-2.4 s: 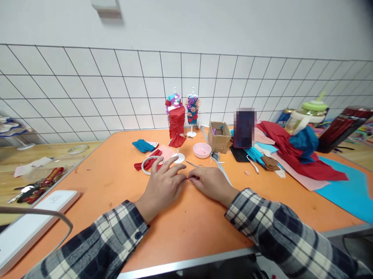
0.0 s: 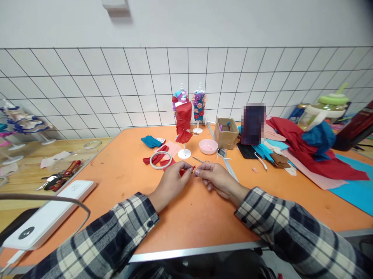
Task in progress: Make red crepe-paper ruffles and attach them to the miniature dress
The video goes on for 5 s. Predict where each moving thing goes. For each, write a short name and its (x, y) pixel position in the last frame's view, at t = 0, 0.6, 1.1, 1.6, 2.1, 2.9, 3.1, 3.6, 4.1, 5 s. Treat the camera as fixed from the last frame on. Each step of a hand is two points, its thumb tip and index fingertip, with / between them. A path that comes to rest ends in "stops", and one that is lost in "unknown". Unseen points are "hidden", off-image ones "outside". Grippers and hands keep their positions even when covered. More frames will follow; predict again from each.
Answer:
small red crepe-paper ruffle: (190, 170) (193, 172) (194, 167) (198, 182) (198, 181) (197, 182) (197, 181) (194, 172) (189, 180) (192, 184)
left hand: (191, 169)/(192, 172) (192, 171)/(194, 175) (191, 168)/(194, 169) (194, 180)/(196, 184) (193, 179)/(197, 182) (195, 181)/(196, 185) (196, 182)/(196, 185) (196, 171)/(197, 173) (196, 173)/(195, 177) (198, 177)/(195, 183)
right hand: (194, 173)/(196, 173) (193, 173)/(196, 174) (195, 172)/(197, 169) (198, 174)/(198, 172) (198, 179)/(199, 180) (201, 177)/(198, 180) (199, 178)/(199, 180) (198, 173)/(200, 176) (195, 176)/(198, 175) (197, 177)/(199, 171)

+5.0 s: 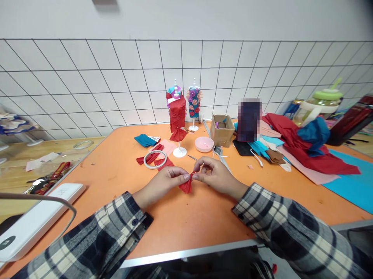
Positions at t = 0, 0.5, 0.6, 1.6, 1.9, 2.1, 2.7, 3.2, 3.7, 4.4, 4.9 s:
small red crepe-paper ruffle: (186, 184) (185, 185) (185, 186) (189, 183) (186, 179) (186, 177) (188, 184) (186, 174) (188, 163) (184, 132) (183, 136)
left hand: (193, 177)/(189, 183) (190, 179)/(189, 185) (190, 179)/(189, 186) (191, 173)/(190, 167) (187, 168)/(185, 169) (184, 167)/(183, 168) (190, 173)/(184, 168) (193, 174)/(180, 165) (171, 143)/(160, 132) (179, 122)/(178, 119) (177, 122)/(179, 119)
right hand: (192, 176)/(194, 170) (192, 179)/(189, 177) (192, 180)/(190, 177) (191, 178)/(194, 178) (191, 179)/(190, 172) (192, 180)/(189, 171) (190, 178)/(190, 176) (189, 171)/(189, 170) (191, 155)/(192, 155) (185, 129)/(187, 128) (184, 131)/(187, 130)

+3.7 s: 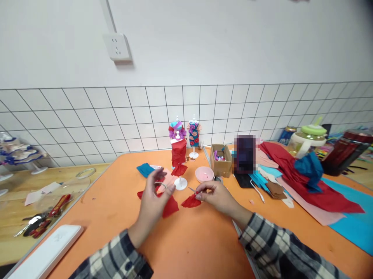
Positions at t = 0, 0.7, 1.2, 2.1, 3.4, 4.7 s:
small red crepe-paper ruffle: (191, 201) (187, 167) (186, 171) (187, 171) (184, 162) (189, 177)
miniature mannequin with red dress: (179, 156) (180, 155) (181, 158) (181, 156) (176, 148) (178, 162)
left hand: (175, 181)/(165, 169) (182, 158)/(181, 153) (180, 159)/(182, 153) (181, 158)/(184, 154) (178, 149)/(178, 148) (177, 167)/(178, 162)
right hand: (193, 193)/(195, 192) (188, 163)/(189, 162) (187, 166)/(189, 164) (187, 163)/(188, 164) (183, 166)/(190, 153) (192, 180)/(192, 176)

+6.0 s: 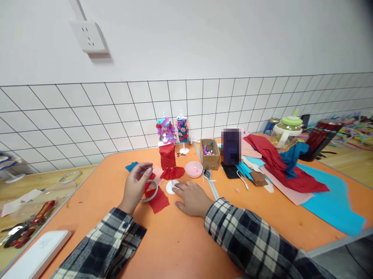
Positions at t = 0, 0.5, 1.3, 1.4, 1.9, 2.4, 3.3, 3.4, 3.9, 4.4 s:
white tape roll: (148, 191) (147, 192) (128, 191) stops
long red crepe-paper strip: (158, 199) (157, 203) (172, 208) (172, 208) (172, 208) (171, 211) (174, 220) (178, 222) (180, 220) (181, 220)
folded red crepe-paper scraps: (149, 183) (149, 183) (149, 183) (149, 183) (149, 183) (139, 186) (137, 184) stops
left hand: (151, 169)/(151, 166) (142, 202)/(145, 201) (172, 219)/(178, 209) (171, 218)/(177, 206) (172, 219)/(176, 205) (129, 197)/(127, 188) (160, 200)/(164, 200) (169, 205)/(172, 208) (168, 215)/(165, 203) (166, 210)/(169, 208)
right hand: (176, 204)/(173, 189) (162, 226)/(157, 212) (178, 223)/(175, 219) (179, 221)/(177, 219) (180, 223)/(179, 218) (176, 218)/(172, 212) (177, 204)/(172, 192) (176, 208)/(170, 198) (177, 203)/(172, 204) (178, 205)/(174, 203)

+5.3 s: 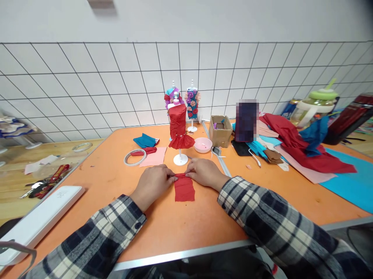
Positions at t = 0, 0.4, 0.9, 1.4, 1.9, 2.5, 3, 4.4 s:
long red crepe-paper strip: (184, 187) (185, 186) (185, 185) (182, 176) (173, 178) (180, 175) (186, 190) (186, 190)
left hand: (175, 178)/(175, 178) (166, 170)/(169, 171) (178, 183)/(179, 178) (176, 169)/(172, 170) (173, 173)/(171, 169) (177, 171)/(174, 163) (173, 172)/(173, 164) (178, 164)/(184, 162)
right hand: (187, 174)/(185, 175) (189, 173)/(188, 174) (191, 169)/(191, 171) (187, 175)/(184, 166) (184, 173)/(186, 168) (188, 169)/(186, 164) (185, 173)/(175, 173) (184, 164)/(185, 165)

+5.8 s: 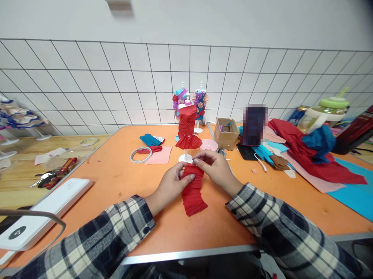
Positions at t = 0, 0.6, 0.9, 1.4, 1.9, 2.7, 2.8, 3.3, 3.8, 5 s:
long red crepe-paper strip: (192, 189) (192, 188) (184, 175) (183, 166) (180, 175) (176, 185) (175, 186) (179, 184) stops
left hand: (198, 175)/(195, 170) (198, 179)/(196, 173) (183, 170)/(187, 167) (175, 182)/(163, 196) (180, 165)/(188, 167) (185, 171)/(188, 174) (185, 172)/(188, 174) (188, 173)/(191, 175) (188, 173)/(189, 172) (188, 173)/(188, 173)
right hand: (194, 161)/(193, 161) (195, 162)/(193, 162) (200, 161)/(197, 163) (187, 178)/(186, 178) (182, 188)/(179, 190) (212, 165)/(208, 163) (212, 165)/(209, 165) (211, 165)/(211, 167) (215, 167)/(211, 168) (229, 153)/(226, 153)

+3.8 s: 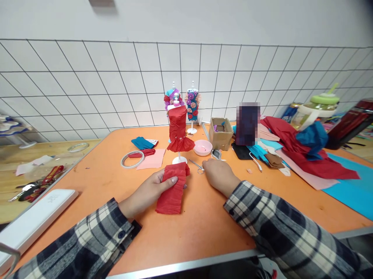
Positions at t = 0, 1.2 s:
right hand: (209, 169)/(206, 170) (224, 155)/(221, 154)

